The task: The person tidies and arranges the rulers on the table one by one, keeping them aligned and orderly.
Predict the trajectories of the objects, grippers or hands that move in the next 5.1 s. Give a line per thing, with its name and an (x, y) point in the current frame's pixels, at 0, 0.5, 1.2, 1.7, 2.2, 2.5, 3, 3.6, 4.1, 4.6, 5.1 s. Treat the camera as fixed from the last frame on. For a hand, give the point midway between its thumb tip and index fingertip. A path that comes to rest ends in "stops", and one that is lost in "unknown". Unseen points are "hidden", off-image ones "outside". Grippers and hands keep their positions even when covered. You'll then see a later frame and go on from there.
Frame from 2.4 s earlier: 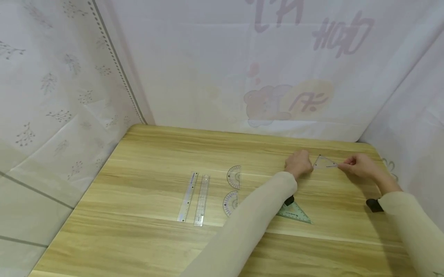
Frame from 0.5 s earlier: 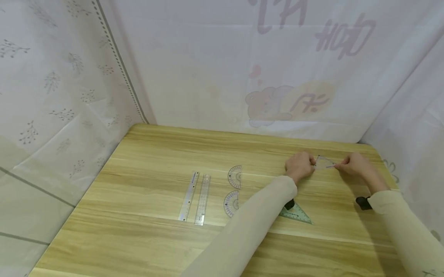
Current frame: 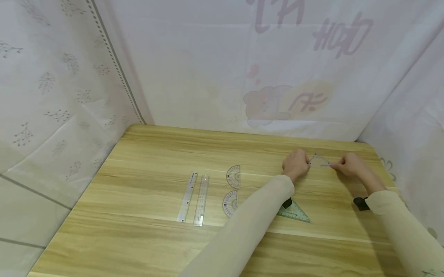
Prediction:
clear plastic triangle ruler: (318, 162) (319, 162) (321, 163) (320, 163) (319, 163) (320, 163) (319, 163) (319, 163) (318, 160) (319, 154) (311, 141)
left hand: (305, 165) (305, 167) (299, 165) (299, 166) (298, 164) (300, 165) (299, 165) (305, 164) (304, 162) (305, 155) (294, 142)
right hand: (333, 169) (334, 169) (334, 170) (330, 171) (326, 166) (318, 162) (316, 162) (315, 163) (313, 161) (314, 154) (317, 150)

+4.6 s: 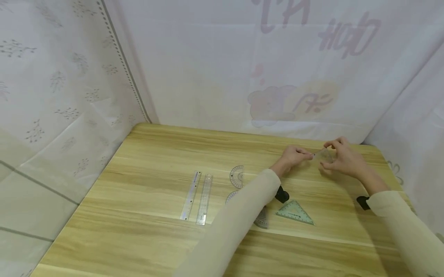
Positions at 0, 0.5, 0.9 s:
clear plastic triangle ruler: (324, 156) (316, 143) hidden
left hand: (309, 157) (298, 143) unknown

